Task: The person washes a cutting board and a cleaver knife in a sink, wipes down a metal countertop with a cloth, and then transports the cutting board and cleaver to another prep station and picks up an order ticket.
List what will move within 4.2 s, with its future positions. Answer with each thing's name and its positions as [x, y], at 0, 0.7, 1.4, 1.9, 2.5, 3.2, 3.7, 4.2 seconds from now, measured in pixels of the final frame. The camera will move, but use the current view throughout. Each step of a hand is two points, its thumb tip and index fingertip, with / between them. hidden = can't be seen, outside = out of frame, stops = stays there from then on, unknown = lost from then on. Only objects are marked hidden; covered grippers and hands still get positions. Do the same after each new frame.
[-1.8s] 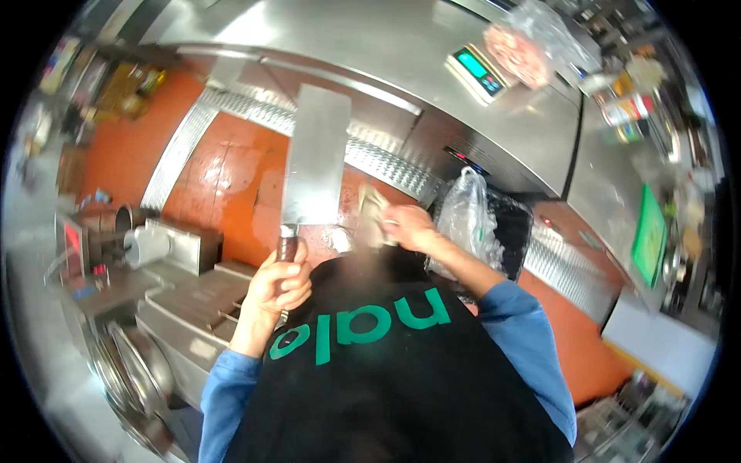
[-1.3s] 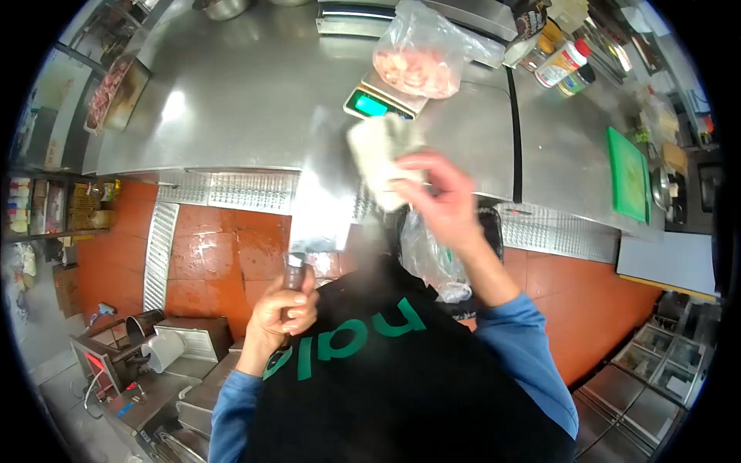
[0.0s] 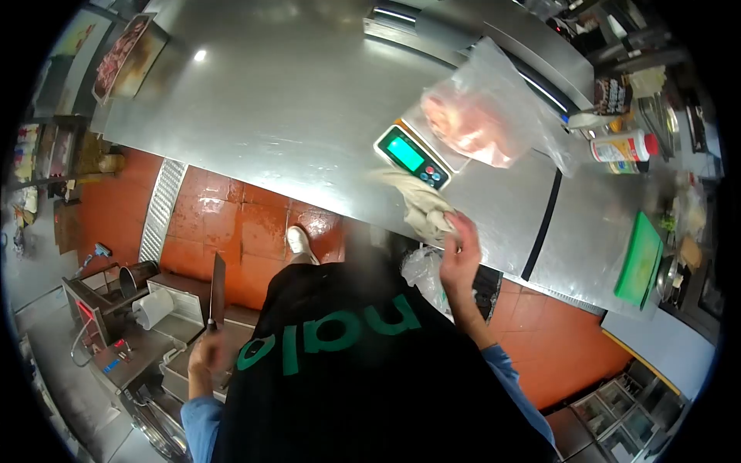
cleaver with wooden handle: [217, 295] [177, 277] [177, 257] [181, 253] [164, 251] [143, 255] [111, 219] [84, 187]
off-white wiping cloth: [421, 205] [218, 172] [161, 184] [319, 29] [153, 179] outside [138, 160] [316, 14]
left hand: [217, 336]/[216, 338] [181, 303]/[186, 303] [176, 280]/[178, 283] [184, 279]/[186, 283] [167, 272]/[170, 278] [148, 263]/[151, 267] [119, 223]/[121, 230] [99, 192]/[99, 193]
right hand: [439, 236]/[439, 217] [225, 156]/[222, 145] [181, 178]/[168, 174] [307, 42]/[324, 22] [155, 172]/[149, 175] outside [137, 160]/[133, 165] [309, 32]/[303, 21]

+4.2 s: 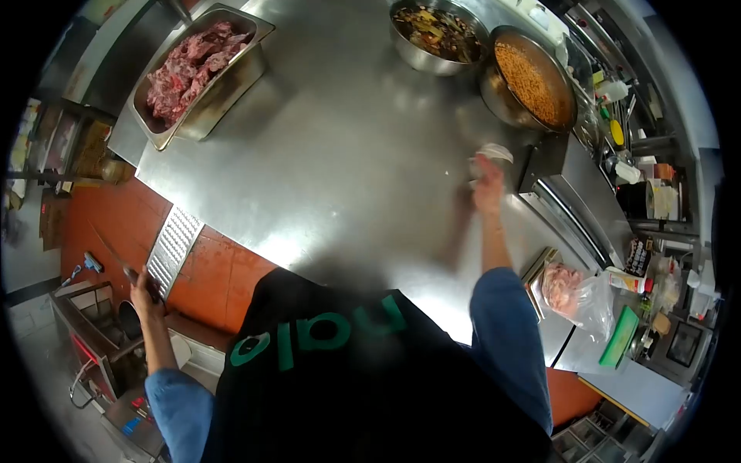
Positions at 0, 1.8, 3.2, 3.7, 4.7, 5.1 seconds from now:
cleaver with wooden handle: [118, 258] [160, 90] [195, 116] [195, 191] [104, 269] [210, 324]
off-white wiping cloth: [491, 159] [487, 372] [512, 236] [466, 316] [101, 244] [260, 252]
steel pan of raw meat: [199, 73] [268, 51] [406, 198] [440, 212] stops
left hand: [145, 270]/[144, 270] [193, 97]/[191, 97] [223, 164]/[219, 161] [215, 234]/[207, 236] [108, 309]/[111, 313] [181, 366]/[176, 355]
right hand: [477, 173]/[474, 157] [465, 369]/[474, 370] [496, 224]/[504, 221] [460, 309]/[474, 306] [111, 271]/[105, 262] [269, 296]/[264, 277]

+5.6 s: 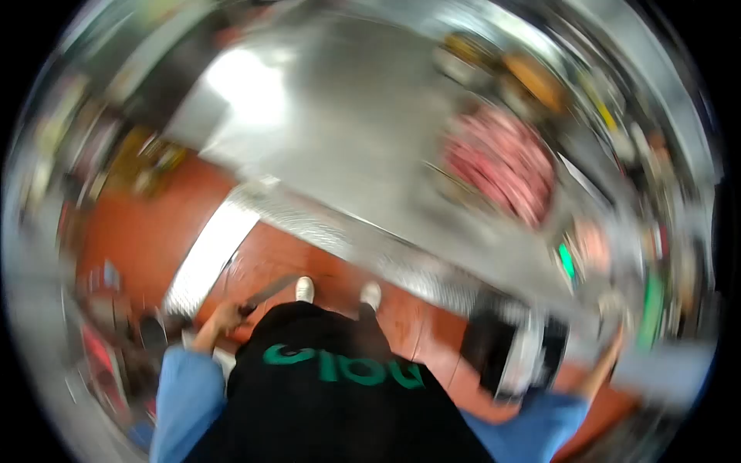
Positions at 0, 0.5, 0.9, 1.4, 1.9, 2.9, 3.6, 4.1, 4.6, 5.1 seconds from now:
cleaver with wooden handle: [266, 294] [169, 306] [120, 305] [106, 272] [98, 276] [104, 270] [69, 275] hidden hidden hidden
red cutting board: [97, 351] [97, 351] [97, 351] [97, 351] [97, 351] [97, 360] [64, 322] [80, 183] [122, 121] [167, 61]
left hand: [252, 326]/[245, 318] [182, 330]/[183, 325] [133, 329]/[138, 327] [98, 384]/[100, 374] [95, 386]/[95, 383] [110, 373]/[114, 371] [74, 337]/[77, 337] [69, 223]/[72, 215] [118, 138]/[119, 136] [165, 68]/[166, 67]
right hand: [598, 291]/[597, 294] [224, 298]/[234, 303] [127, 323]/[134, 330] [105, 280]/[111, 283] [98, 280]/[103, 284] [104, 276]/[111, 278] [67, 272]/[75, 284] [75, 177]/[82, 169] [121, 121]/[132, 115] [165, 57]/[176, 54]

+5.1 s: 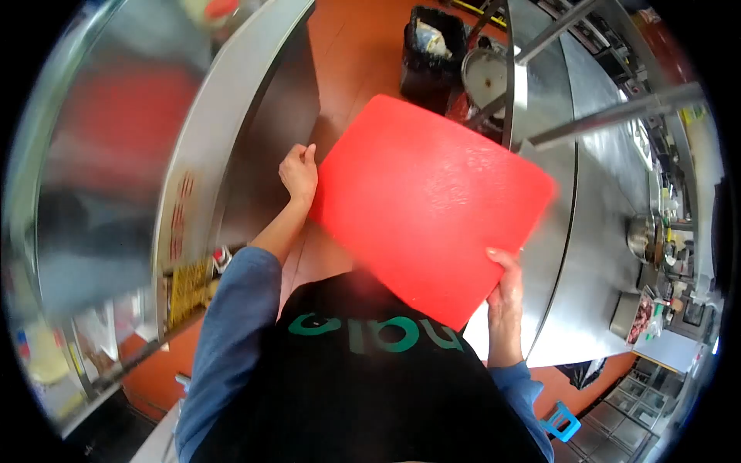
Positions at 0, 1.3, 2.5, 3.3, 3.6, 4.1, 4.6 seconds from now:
cleaver with wooden handle: hidden outside outside [625, 83] [656, 116] [666, 152] [676, 184]
red cutting board: [428, 206] outside outside [599, 72] [618, 86] [639, 110] [655, 137]
left hand: [309, 152]/[310, 148] outside outside [601, 65]/[601, 68] [618, 78]/[618, 80] [640, 107]/[640, 109] [656, 130]/[654, 130]
right hand: [494, 248]/[495, 227] outside outside [628, 70]/[626, 71] [656, 100]/[653, 100] [667, 137]/[665, 137] [679, 173]/[677, 173]

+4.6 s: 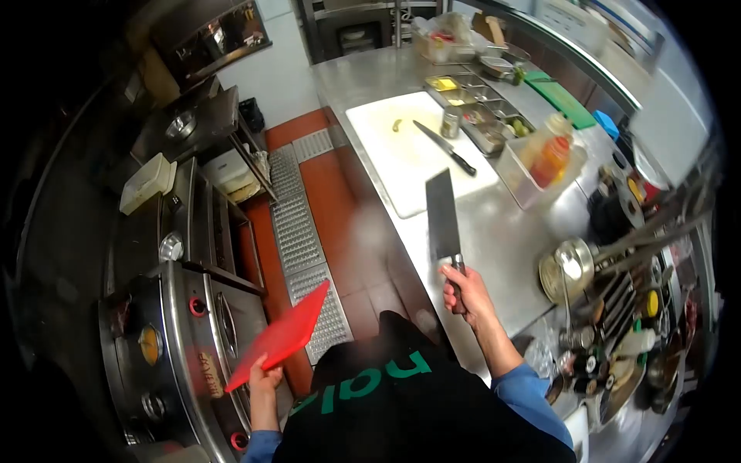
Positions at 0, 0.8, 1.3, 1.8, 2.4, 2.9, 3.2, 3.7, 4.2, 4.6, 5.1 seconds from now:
cleaver with wooden handle: [446, 229] [400, 90] [387, 78] stops
red cutting board: [281, 336] [313, 89] [378, 90] stops
white paper order ticket: hidden hidden hidden hidden outside outside outside [383, 34] [400, 116] stops
left hand: [265, 354]/[265, 350] [296, 86]/[300, 86] [330, 88]/[327, 92] [324, 59]/[324, 60] [327, 58]/[329, 60] [331, 54]/[332, 57] [325, 70]/[327, 72] [304, 82]/[304, 87] [342, 108]/[342, 112] [361, 162]/[363, 165] [381, 250]/[386, 251]
right hand: [445, 267]/[443, 274] [379, 91]/[375, 100] [365, 79]/[375, 80] [367, 1]/outside outside outside outside [382, 31]/[387, 31] [380, 115]/[386, 117] [269, 250]/[267, 256] [323, 344]/[322, 344]

